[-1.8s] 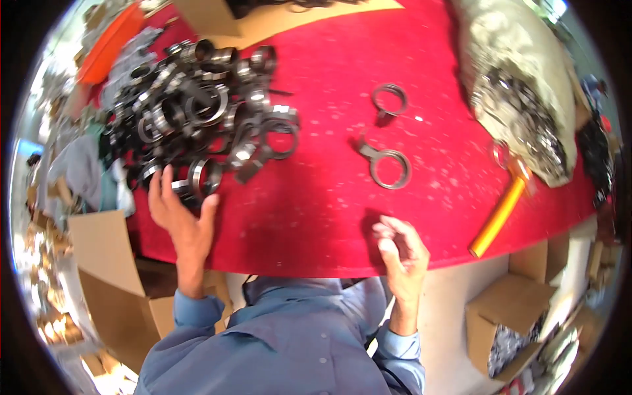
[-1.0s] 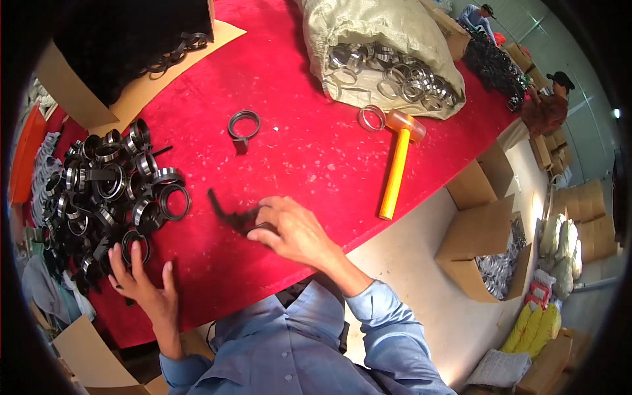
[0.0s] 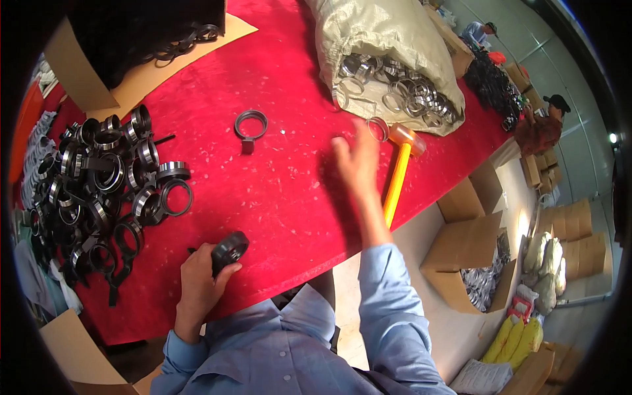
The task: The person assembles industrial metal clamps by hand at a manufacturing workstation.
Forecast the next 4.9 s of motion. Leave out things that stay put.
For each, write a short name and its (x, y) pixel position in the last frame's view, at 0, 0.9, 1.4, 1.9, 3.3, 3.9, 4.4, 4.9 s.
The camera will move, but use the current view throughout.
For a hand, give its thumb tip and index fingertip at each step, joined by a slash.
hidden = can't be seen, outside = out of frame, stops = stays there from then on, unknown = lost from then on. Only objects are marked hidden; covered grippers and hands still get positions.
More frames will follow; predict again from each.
black plastic ring bracket: (229, 251) (211, 220) (210, 224) (224, 233) (224, 230) (250, 247) (272, 253) (271, 256)
shiny steel ring: (376, 129) (248, 228) (258, 238) (283, 256) (283, 251) (317, 245) (298, 254) (299, 258)
shiny steel ring: hidden (270, 214) (297, 194) stops
left hand: (237, 269)/(221, 254) (234, 240)/(218, 233) (225, 255)/(216, 235) (244, 269)/(224, 244) (248, 261)/(235, 245) (261, 284)/(255, 259) (276, 297)/(272, 266) (278, 299)/(271, 267)
right hand: (332, 146)/(347, 129) (277, 236)/(279, 232) (289, 226)/(287, 205) (284, 251)/(277, 234) (282, 271)/(293, 214) (278, 270)/(323, 207) (274, 278)/(296, 215) (269, 295)/(296, 216)

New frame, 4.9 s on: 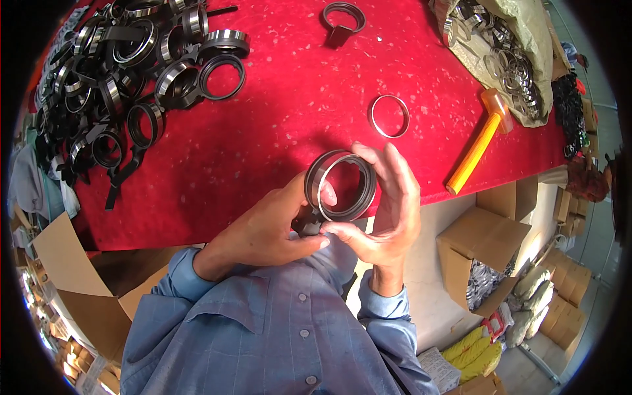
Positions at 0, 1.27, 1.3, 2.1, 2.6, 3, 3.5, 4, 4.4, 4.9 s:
black plastic ring bracket: (339, 185) (330, 178) (330, 178) (344, 214) (346, 217) (323, 178) (331, 176) (329, 212) (195, 138) (295, 145)
shiny steel ring: (346, 187) (332, 178) (332, 178) (348, 228) (351, 230) (324, 179) (331, 173) (328, 207) (195, 136) (295, 143)
left hand: (322, 239)/(327, 196) (330, 222)/(344, 186) (332, 220)/(342, 186) (329, 248)/(321, 223) (340, 262)/(331, 223) (299, 186)/(312, 194) (320, 188)/(319, 181) (325, 224)/(313, 206) (192, 161)/(197, 155) (267, 162)/(294, 169)
right hand: (318, 235)/(390, 144) (355, 181)/(346, 142) (354, 182)/(347, 142) (403, 233)/(355, 184) (399, 225)/(356, 187) (380, 188)/(353, 153) (351, 189)/(347, 152) (329, 198)/(331, 188) (339, 173)/(342, 144) (355, 175)/(348, 146)

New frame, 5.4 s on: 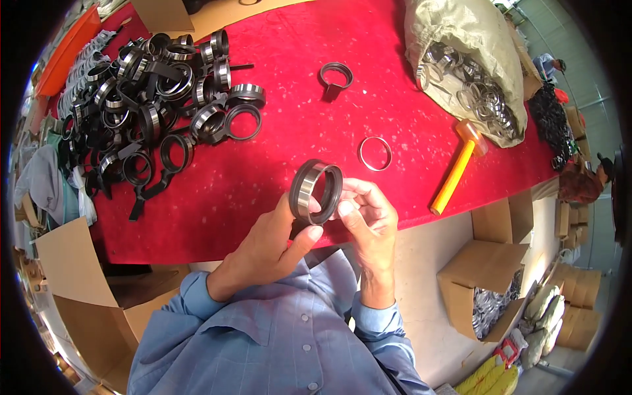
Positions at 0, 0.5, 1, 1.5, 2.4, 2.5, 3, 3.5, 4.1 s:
black plastic ring bracket: (315, 193) (181, 169) (118, 120) hidden hidden hidden hidden hidden hidden
black plastic ring bracket: (336, 77) (336, 77) (336, 77) (342, 79) (277, 149) (274, 149) (302, 165) (319, 188) (343, 206)
shiny steel ring: (315, 192) (179, 166) (118, 119) hidden hidden hidden hidden hidden hidden
shiny steel ring: (375, 153) (375, 153) (375, 153) (380, 166) (404, 169) (409, 167) (423, 154) (393, 147) (345, 170)
left hand: (316, 231)/(315, 206) (197, 189)/(183, 188) (133, 136)/(117, 131) (340, 124)/(349, 91) (272, 182)/(264, 179) (268, 171)/(263, 168) (293, 195)/(298, 188) (296, 195)/(310, 201) (311, 202)/(311, 214)
right hand: (344, 204)/(342, 181) (358, 192)/(361, 179) (360, 172)/(373, 158) (363, 175)/(384, 162) (376, 183)/(437, 159) (380, 187)/(443, 161) (379, 201)/(485, 170) (371, 196)/(445, 135) (354, 229)/(391, 136)

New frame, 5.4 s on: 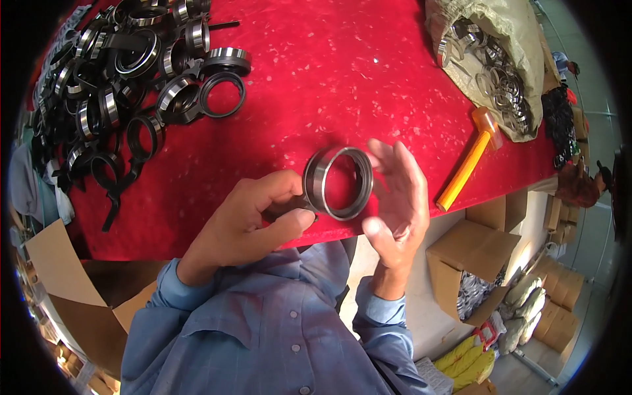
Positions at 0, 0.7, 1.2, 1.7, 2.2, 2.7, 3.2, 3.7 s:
black plastic ring bracket: (336, 183) (336, 177) (339, 178) (339, 179) (344, 208) (342, 215) (337, 214) (338, 182)
shiny steel ring: (341, 183) (341, 177) (343, 178) (342, 181) (347, 217) (344, 223) (338, 229) (339, 183)
left hand: (307, 220)/(304, 216) (317, 227)/(311, 204) (322, 227)/(313, 205) (325, 232)/(311, 210) (325, 245)/(305, 230) (328, 242)/(312, 220) (312, 234)/(316, 200) (316, 193)/(313, 190)
right hand: (361, 223)/(400, 146) (333, 211)/(345, 203) (332, 211)/(346, 206) (328, 218)/(341, 212) (373, 212)/(360, 176) (365, 216)/(357, 197) (372, 250)/(361, 201) (355, 207)/(353, 168)

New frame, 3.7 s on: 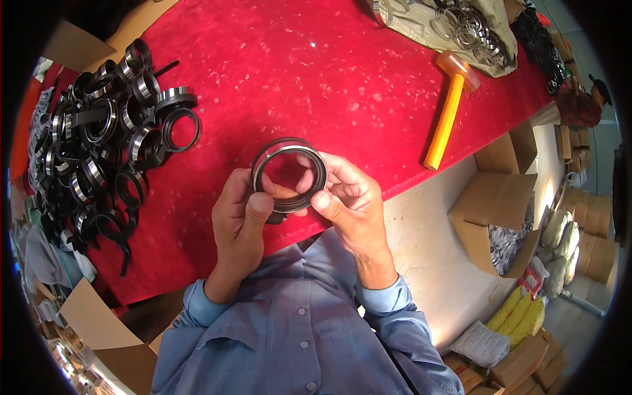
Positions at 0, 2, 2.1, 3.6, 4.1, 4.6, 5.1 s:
black plastic ring bracket: (288, 176) (283, 277) (281, 276) (92, 163) (88, 132) hidden hidden
shiny steel ring: (289, 177) (283, 277) (281, 276) (90, 167) (87, 136) hidden hidden
left hand: (260, 194)/(272, 190) (273, 252)/(261, 245) (276, 249)/(264, 242) (112, 189)/(99, 192) (119, 171)/(96, 152) outside unknown
right hand: (313, 195)/(305, 158) (283, 257)/(279, 235) (287, 255)/(283, 233) (305, 179)/(303, 171) (302, 185)/(303, 178) (300, 183)/(300, 177) (305, 183)/(307, 178)

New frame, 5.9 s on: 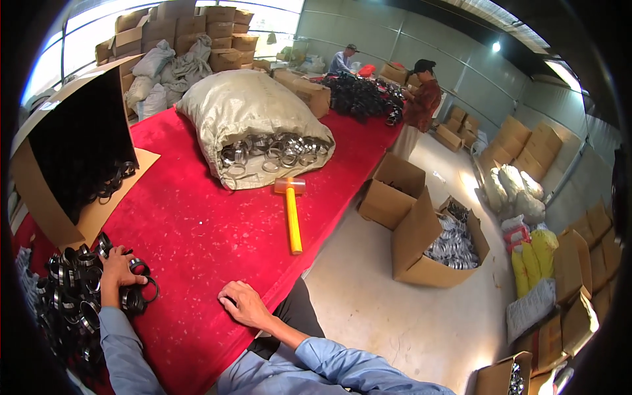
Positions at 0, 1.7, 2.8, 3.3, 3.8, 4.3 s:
yellow-handled mallet: (292, 214) (292, 214) (292, 214) (294, 209) (325, 192) (334, 205)
left hand: (148, 285)/(133, 260) (140, 281)/(123, 237) (156, 255)/(150, 238) outside/(208, 391) (230, 278)/(232, 241) (236, 198)/(234, 186)
right hand: (225, 300)/(224, 295) (237, 278)/(236, 273) (242, 280)/(241, 275) (290, 234)/(301, 216) (322, 204)/(331, 191) (303, 159)/(306, 146)

